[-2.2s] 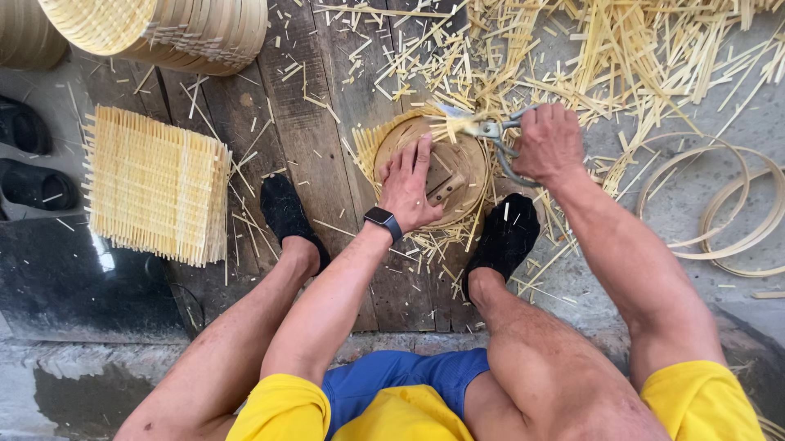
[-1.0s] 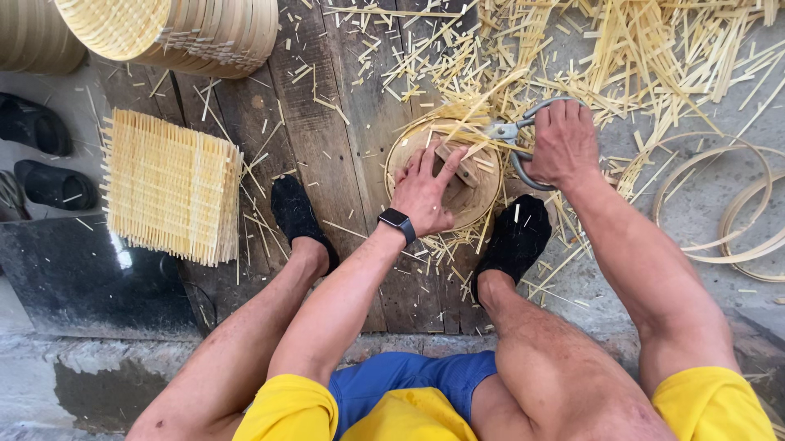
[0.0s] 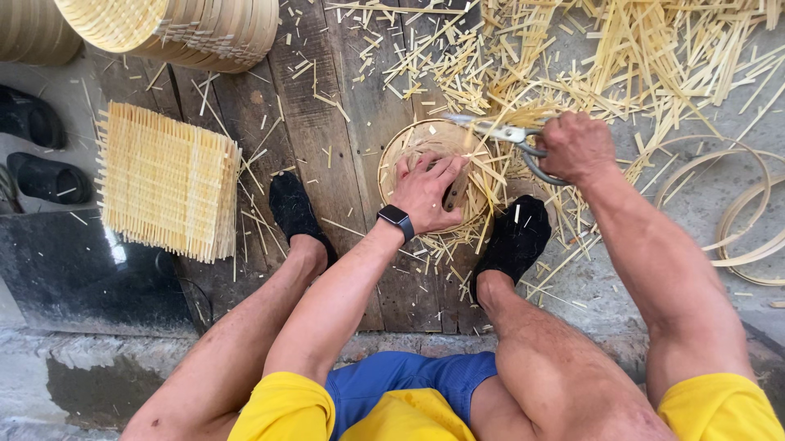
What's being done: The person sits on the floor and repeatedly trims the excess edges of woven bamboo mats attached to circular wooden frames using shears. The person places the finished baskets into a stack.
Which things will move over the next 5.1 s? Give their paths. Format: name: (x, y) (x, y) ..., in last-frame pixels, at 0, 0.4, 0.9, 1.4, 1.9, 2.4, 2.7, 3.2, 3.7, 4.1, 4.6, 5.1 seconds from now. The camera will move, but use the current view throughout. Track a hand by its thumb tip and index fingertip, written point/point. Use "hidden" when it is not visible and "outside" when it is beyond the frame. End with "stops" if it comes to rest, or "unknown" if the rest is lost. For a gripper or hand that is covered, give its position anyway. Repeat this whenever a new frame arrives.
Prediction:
metal shears: (515, 135) (602, 82) stops
round wooden mold with handle: (435, 175) (442, 170) (445, 177) (444, 174) (448, 174) (454, 158) (457, 153) (471, 161) (505, 159) (587, 125) (589, 130) (584, 131)
round woven bamboo basket: (435, 175) (442, 170) (445, 176) (444, 174) (446, 175) (453, 159) (456, 154) (457, 152) (411, 158) (425, 145) (423, 147) (424, 126)
left hand: (454, 212)/(461, 159) (445, 174)/(397, 138) (442, 128)/(432, 114) (399, 130)/(394, 130) (396, 169)/(388, 163) (426, 201)/(430, 196) (428, 196)/(432, 194) (440, 171)/(426, 141) (350, 130)/(369, 144) (377, 180)/(376, 168) (384, 180)/(381, 183) (373, 180)/(393, 172)
right hand: (543, 139)/(563, 141) (580, 124)/(613, 105) (486, 149)/(492, 148) (487, 173)/(500, 164) (492, 178)/(497, 178) (492, 189)/(493, 195) (493, 187)/(492, 191) (450, 215)/(494, 150) (509, 214)/(549, 136) (557, 160)/(602, 93) (557, 161)/(598, 96) (553, 161)/(593, 98)

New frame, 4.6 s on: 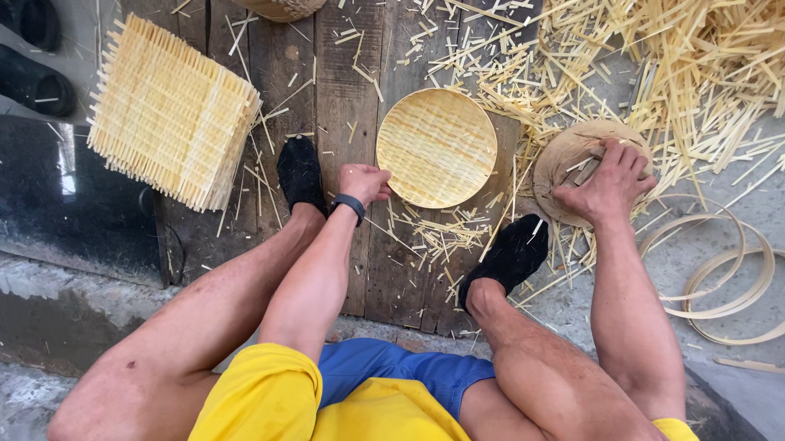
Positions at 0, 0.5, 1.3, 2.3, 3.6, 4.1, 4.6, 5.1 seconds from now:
round wooden mold with handle: (592, 172) (588, 171) (585, 178) (441, 149) hidden hidden hidden hidden
round woven bamboo basket: (437, 148) (454, 127) outside hidden hidden hidden hidden hidden
woven bamboo mat (basket body): (172, 110) (172, 110) (172, 110) (149, 118) (439, 156) (428, 164) stops
thin bamboo hoop: (681, 247) (681, 247) (681, 247) (681, 247) (681, 247) (681, 247) (735, 217) (454, 127)
left hand: (391, 171)/(387, 173) (389, 167)/(413, 164) outside (212, 139)/(186, 105) (382, 163)/(374, 153) (323, 140)/(298, 124) (348, 137)/(338, 117) (338, 139)/(374, 128)
right hand: (559, 192)/(609, 142) (555, 191)/(605, 142) (558, 205)/(609, 138) (494, 198)/(489, 197) (487, 174)/(503, 158) (600, 260)/(627, 258) (664, 260)/(672, 259) (594, 110)/(638, 73)

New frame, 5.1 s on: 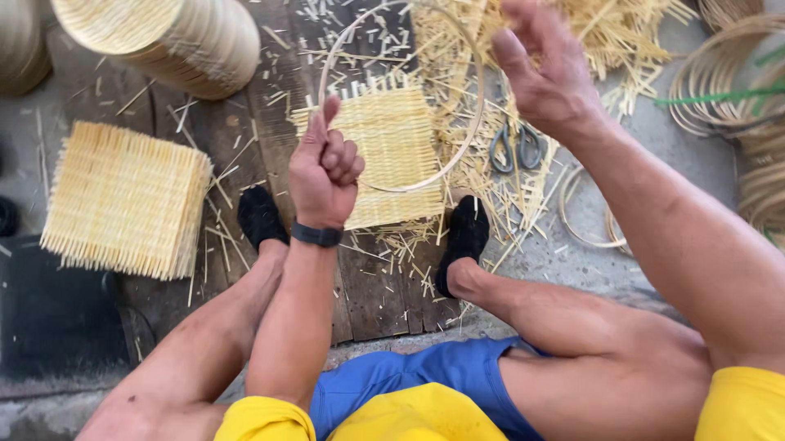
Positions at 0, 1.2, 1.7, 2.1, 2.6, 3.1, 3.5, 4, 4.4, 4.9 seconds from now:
woven bamboo mat (basket body): (374, 153) (374, 153) (374, 153) (374, 153) (383, 140) (384, 126) (385, 129) (388, 131) (388, 148) (413, 101)
thin bamboo hoop: (401, 96) (394, 163) (397, 162) (403, 159) (398, 161) (399, 156) (400, 160) (399, 161) (397, 167) (414, 120)
left hand: (313, 118)/(340, 106) (343, 172)/(338, 153) (345, 170)/(337, 161) (352, 167)/(345, 162) (366, 130)/(355, 117) (387, 98)/(386, 102) (387, 95)/(386, 104) (347, 107)/(345, 109) (354, 126)/(356, 134) (408, 137)/(411, 119)
right hand: (492, 42)/(511, 21) (441, 149)/(444, 137) (441, 146)/(446, 139) (447, 143)/(451, 137) (414, 158)/(424, 130) (376, 211)/(370, 172) (405, 100)/(420, 127) (369, 103)/(386, 111) (367, 108)/(384, 112) (591, 159)/(600, 158)

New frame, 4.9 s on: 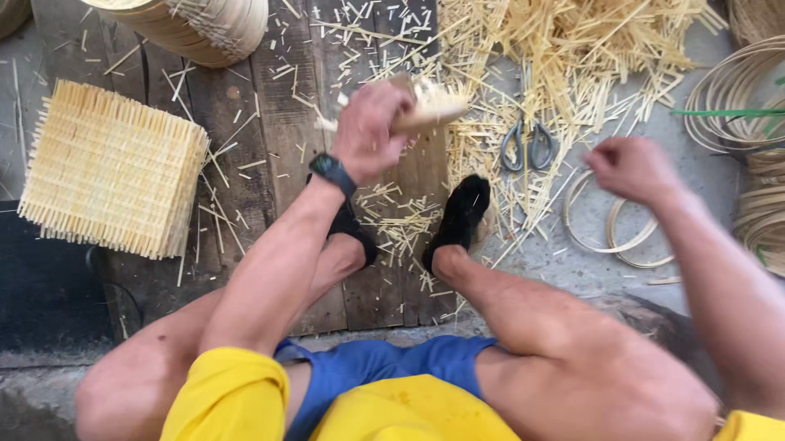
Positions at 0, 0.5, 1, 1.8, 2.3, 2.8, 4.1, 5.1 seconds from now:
metal shears: (526, 120) (505, 140) (499, 191) (481, 165) (466, 155) (454, 146) (452, 151) (447, 146)
round wooden mold with handle: (402, 113) (369, 153) (372, 144) (390, 150) (394, 160) (399, 169) (395, 177) (383, 171)
woven bamboo mat (basket body): (405, 108) (377, 145) (382, 136) (395, 146) (395, 158) (400, 169) (394, 171) (382, 164)
thin bamboo hoop: (405, 115) (369, 153) (372, 144) (390, 150) (394, 160) (399, 169) (395, 177) (383, 171)
left hand: (398, 135)/(402, 117) (392, 195)/(354, 138) (398, 169)/(372, 111) (412, 170)/(372, 115) (412, 187)/(384, 122) (402, 202)/(407, 129) (403, 198)/(414, 142) (410, 192)/(405, 154)
right hand: (588, 161)/(598, 159) (494, 168)/(518, 150) (486, 200)/(497, 203) (471, 189)/(494, 182) (476, 169)/(493, 162) (478, 165)/(490, 155) (475, 160)/(477, 146) (464, 168)/(473, 164)

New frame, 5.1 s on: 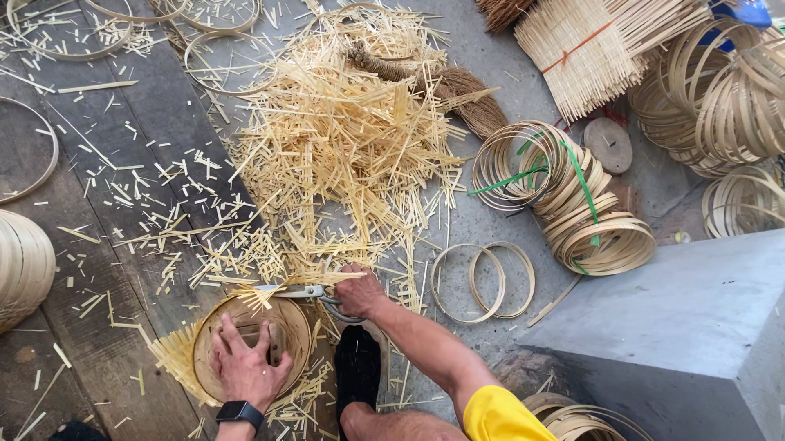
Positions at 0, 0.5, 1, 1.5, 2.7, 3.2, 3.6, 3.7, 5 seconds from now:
metal shears: (313, 292) (302, 293) (299, 282) (326, 288) (324, 296) (366, 242) stops
round wooden mold with handle: (253, 348) (259, 343) (256, 334) (268, 338) (276, 350) (280, 346) (286, 354) (287, 357) (271, 329)
woven bamboo mat (basket body): (244, 348) (253, 341) (254, 330) (265, 335) (273, 351) (278, 347) (284, 353) (285, 355) (269, 331)
thin bamboo hoop: (253, 348) (259, 343) (257, 335) (266, 339) (273, 351) (278, 347) (284, 353) (285, 355) (269, 331)
left hand: (289, 355)/(271, 321) (280, 369)/(285, 327) (293, 334)/(245, 298) (288, 364)/(283, 311) (305, 365)/(283, 316) (271, 304)/(250, 284) (286, 305)/(277, 298) (286, 304)/(279, 298) (263, 383)/(266, 377)
right hand: (338, 302)/(345, 295) (334, 303)/(342, 284) (340, 289)/(336, 273) (350, 290)/(353, 278) (345, 304)/(358, 284) (358, 280)/(364, 272) (315, 322)/(321, 317) (315, 321)/(322, 318) (311, 336)/(313, 342)

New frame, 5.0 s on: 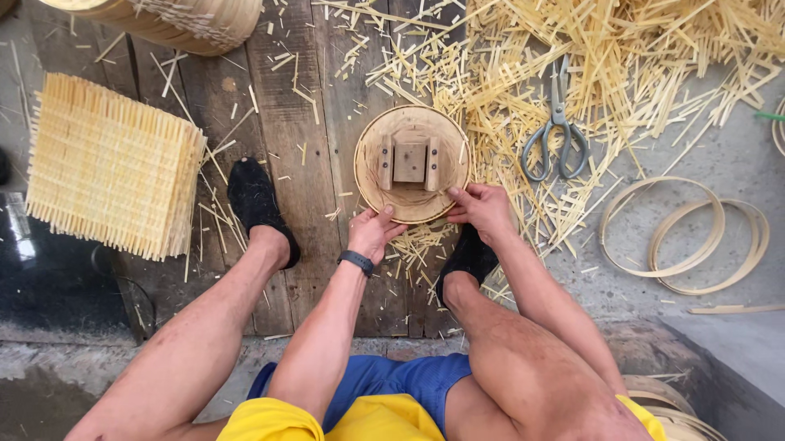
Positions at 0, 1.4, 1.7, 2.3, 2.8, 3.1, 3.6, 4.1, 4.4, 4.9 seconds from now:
round wooden mold with handle: (412, 163) (530, 170) (525, 170) (516, 173) (497, 174) (429, 144) (422, 152) stops
woven bamboo mat (basket body): (412, 163) (373, 148) (385, 104) outside outside outside hidden hidden hidden hidden
thin bamboo hoop: (412, 163) (373, 148) (385, 104) outside outside outside hidden hidden hidden hidden
square woven bamboo mat: (112, 164) (112, 164) (112, 164) (112, 164) (112, 164) (112, 164) (115, 167) (123, 166) (126, 171) (46, 180)
left hand: (390, 207)/(393, 203) (413, 173)/(388, 142) (386, 174)/(394, 153) outside (267, 67)/(248, 38) (375, 144)/(373, 131) (190, 190)/(155, 175) (198, 194)/(176, 172) (212, 200)/(163, 184) (103, 194)/(102, 194)
right hand: (451, 188)/(449, 195) (558, 187)/(542, 163) (552, 184)/(540, 163) (537, 186)/(526, 165) (523, 187)/(502, 157) (483, 145)/(449, 137) (495, 177)/(471, 189) (496, 178)/(478, 186) (495, 187)/(481, 190) (501, 185)/(487, 186)

